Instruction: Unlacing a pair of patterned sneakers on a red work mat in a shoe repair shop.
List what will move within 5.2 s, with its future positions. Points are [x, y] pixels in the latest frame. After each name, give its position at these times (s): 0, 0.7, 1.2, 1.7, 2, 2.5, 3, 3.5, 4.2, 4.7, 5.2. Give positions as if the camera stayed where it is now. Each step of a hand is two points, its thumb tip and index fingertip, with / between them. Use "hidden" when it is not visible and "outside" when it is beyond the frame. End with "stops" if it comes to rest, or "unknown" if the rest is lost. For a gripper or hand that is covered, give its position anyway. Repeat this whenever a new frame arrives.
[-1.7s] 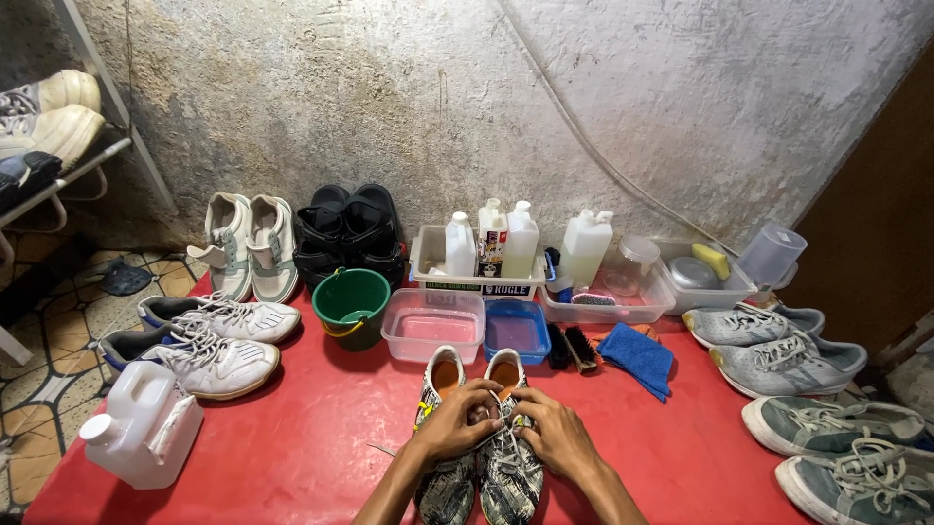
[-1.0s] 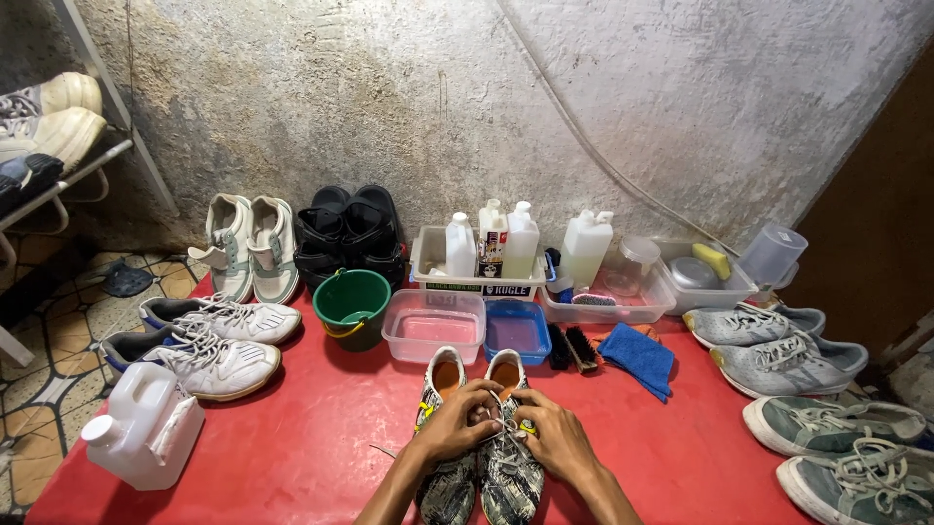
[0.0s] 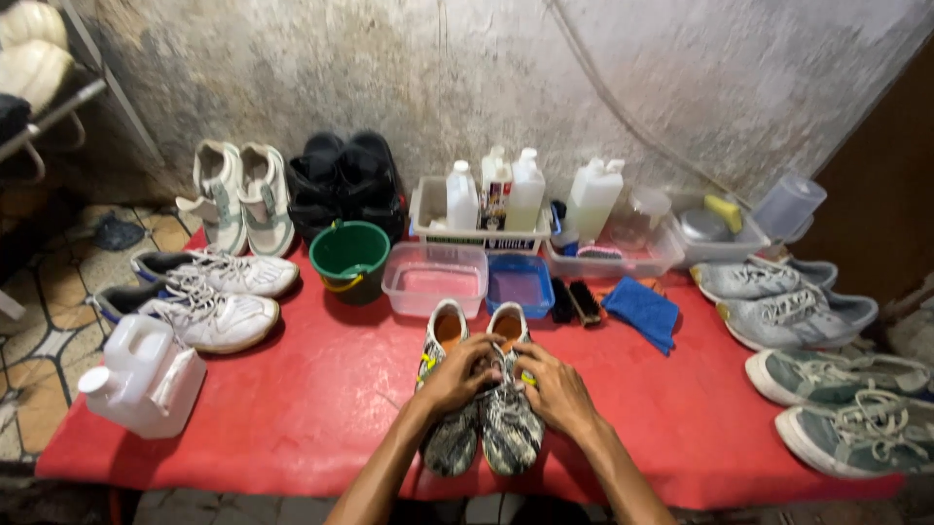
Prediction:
left hand: [505, 373]/[493, 372] [504, 380]/[499, 374] [496, 361]/[504, 343] [502, 379]/[499, 373] [494, 364]/[504, 341] [501, 376]/[498, 373] [499, 359]/[497, 357] [503, 373]/[494, 364] [497, 353]/[497, 351] [498, 358]/[505, 340] [502, 370]/[501, 370]
right hand: [531, 386]/[519, 379] [521, 385]/[517, 381] [532, 382]/[518, 372] [534, 388]/[515, 376] [521, 377]/[516, 375] [519, 385]/[515, 382] [520, 363]/[513, 354] [516, 374]/[515, 363] [519, 364]/[518, 365] [512, 384]/[507, 348] [517, 381]/[513, 383]

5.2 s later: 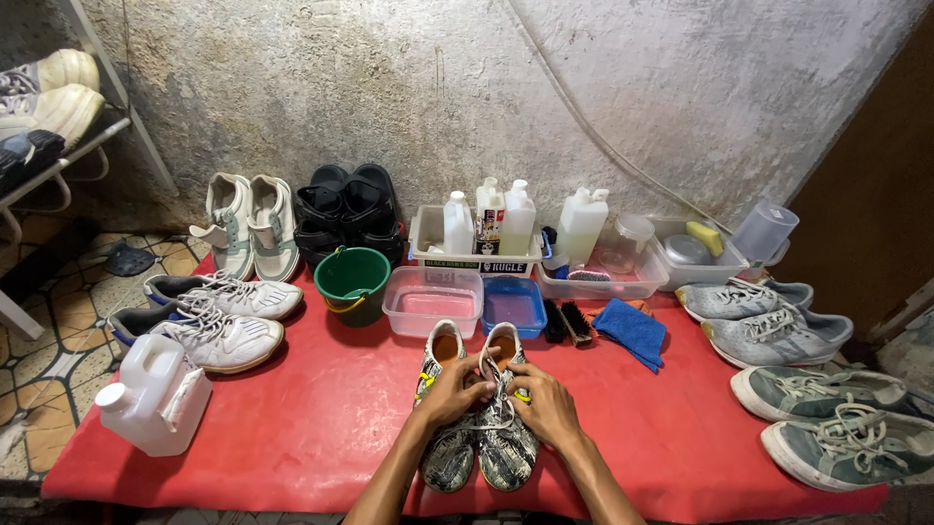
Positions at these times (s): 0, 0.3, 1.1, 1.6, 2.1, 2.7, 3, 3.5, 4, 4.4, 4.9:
left hand: [498, 384]/[496, 385] [487, 367]/[500, 353] [492, 380]/[500, 356] [499, 387]/[491, 387] [499, 376]/[500, 355] [490, 374]/[498, 367] [482, 357]/[484, 363] [492, 377]/[487, 363] [485, 389]/[492, 388] [491, 378]/[483, 369] [487, 375]/[481, 374]
right hand: [512, 397]/[508, 399] [526, 376]/[532, 381] [513, 388]/[508, 366] [509, 401]/[511, 388] [512, 382]/[515, 379] [508, 402]/[504, 389] [512, 387]/[507, 376] [517, 374]/[522, 376] [521, 371]/[524, 376] [521, 371]/[523, 371] [510, 412]/[510, 390]

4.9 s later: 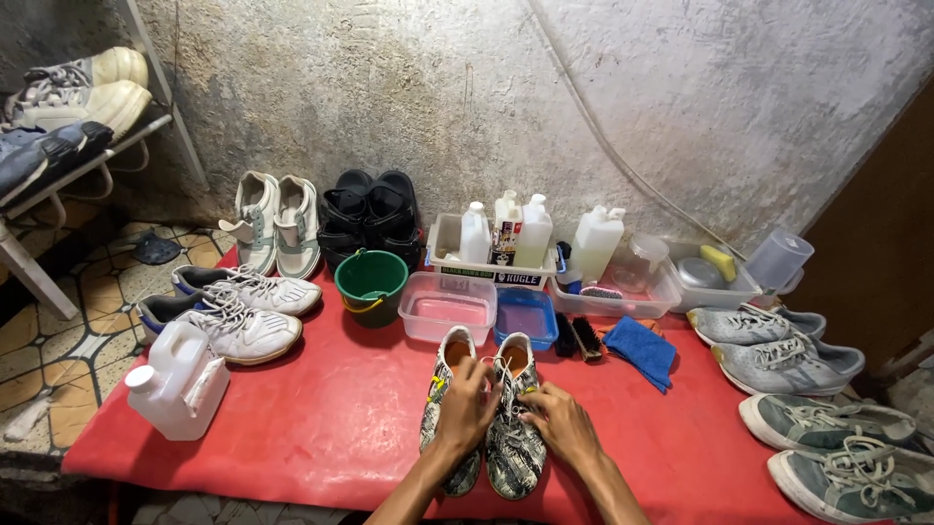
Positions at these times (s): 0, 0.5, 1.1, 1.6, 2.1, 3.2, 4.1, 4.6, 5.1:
white shoelace: [509, 394] [537, 402] [590, 405] [589, 417] [537, 413] [517, 413] stops
left hand: [499, 382]/[493, 381] [514, 401]/[510, 381] [505, 397]/[504, 381] [503, 393]/[504, 397] [507, 409]/[497, 397] [512, 417]/[504, 417] [490, 418]/[506, 408] stops
right hand: [518, 421]/[519, 399] [565, 389]/[562, 389] [643, 378]/[639, 378] [525, 420]/[527, 414] [534, 412]/[533, 429] [526, 413]/[525, 415] [521, 422]/[525, 420] stops

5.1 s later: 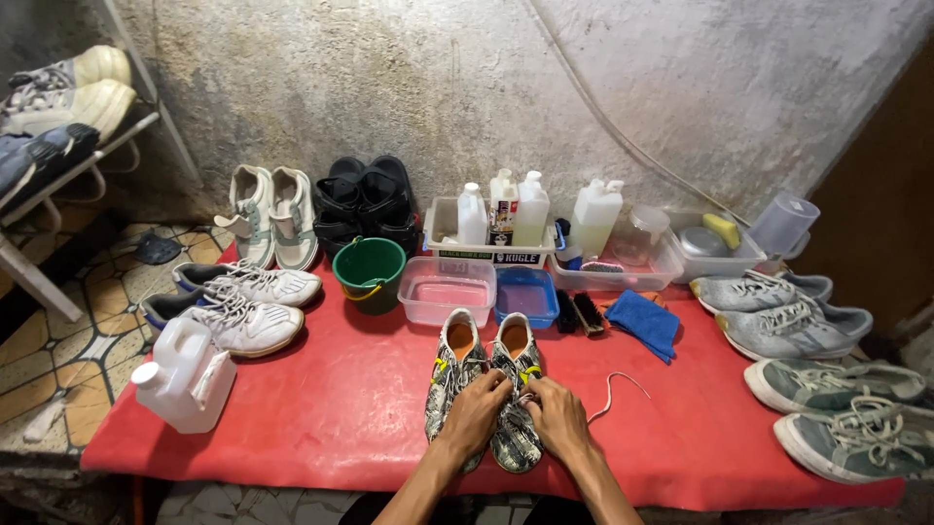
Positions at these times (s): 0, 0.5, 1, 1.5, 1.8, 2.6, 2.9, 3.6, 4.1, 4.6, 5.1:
right hand: [524, 402]/[523, 395] [533, 404]/[522, 388] [531, 401]/[526, 385] [533, 408]/[529, 377] [547, 392]/[532, 390] [524, 404]/[523, 390] [546, 399]/[529, 387] [524, 399]/[528, 401] [522, 404]/[524, 398] [543, 388]/[539, 388] [536, 389]/[533, 393]

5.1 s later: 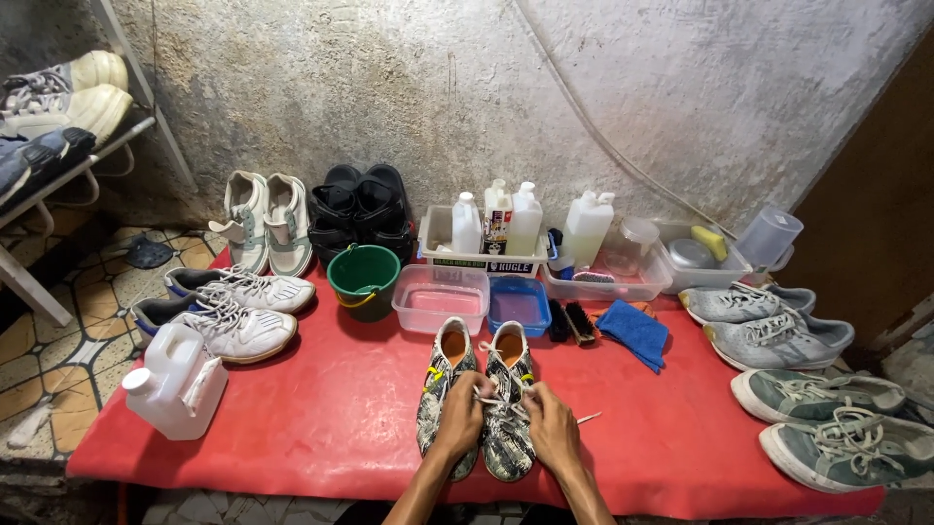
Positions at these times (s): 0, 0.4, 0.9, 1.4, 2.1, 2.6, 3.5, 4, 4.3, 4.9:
white shoelace: [508, 403] [505, 405] [503, 405] [504, 403] [506, 403] [506, 405] [508, 403] [506, 406] [509, 404] [529, 400]
left hand: [476, 399]/[489, 393] [500, 402]/[500, 399] [496, 396]/[494, 398] [488, 385]/[488, 388] [482, 382]/[486, 385] [502, 403]/[500, 398] [477, 379]/[483, 382] [491, 388]/[493, 394] [464, 373]/[471, 377] [456, 371]/[467, 377]
right hand: [528, 397]/[525, 401] [519, 412]/[519, 403] [517, 413]/[515, 401] [523, 402]/[527, 399] [536, 398]/[531, 402] [521, 416]/[518, 405] [541, 402]/[537, 395] [525, 407]/[519, 407] [535, 406]/[527, 408] [574, 379]/[576, 394]

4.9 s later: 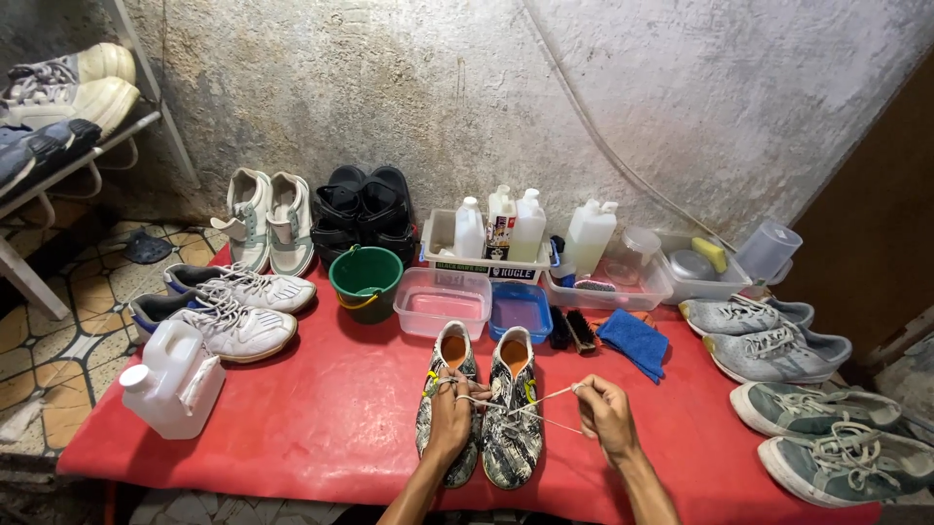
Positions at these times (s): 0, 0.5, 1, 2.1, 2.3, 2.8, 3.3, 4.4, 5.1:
white shoelace: [531, 407] [542, 409] [561, 414] [612, 462] [611, 461] [557, 414] [603, 441] [544, 405] [577, 432]
left hand: [459, 375]/[470, 382] [459, 413]/[470, 380] [526, 439]/[517, 404] [496, 425]/[500, 417] [499, 420]/[500, 416] [504, 435]/[506, 408] [505, 438]/[509, 418] stops
right hand: [577, 387]/[579, 402] [590, 393]/[607, 407] [595, 399]/[618, 414] [517, 422]/[512, 410] [507, 421]/[510, 415] [617, 375]/[607, 375] [685, 407]/[687, 427] [552, 384]/[553, 391] [520, 433]/[515, 417]

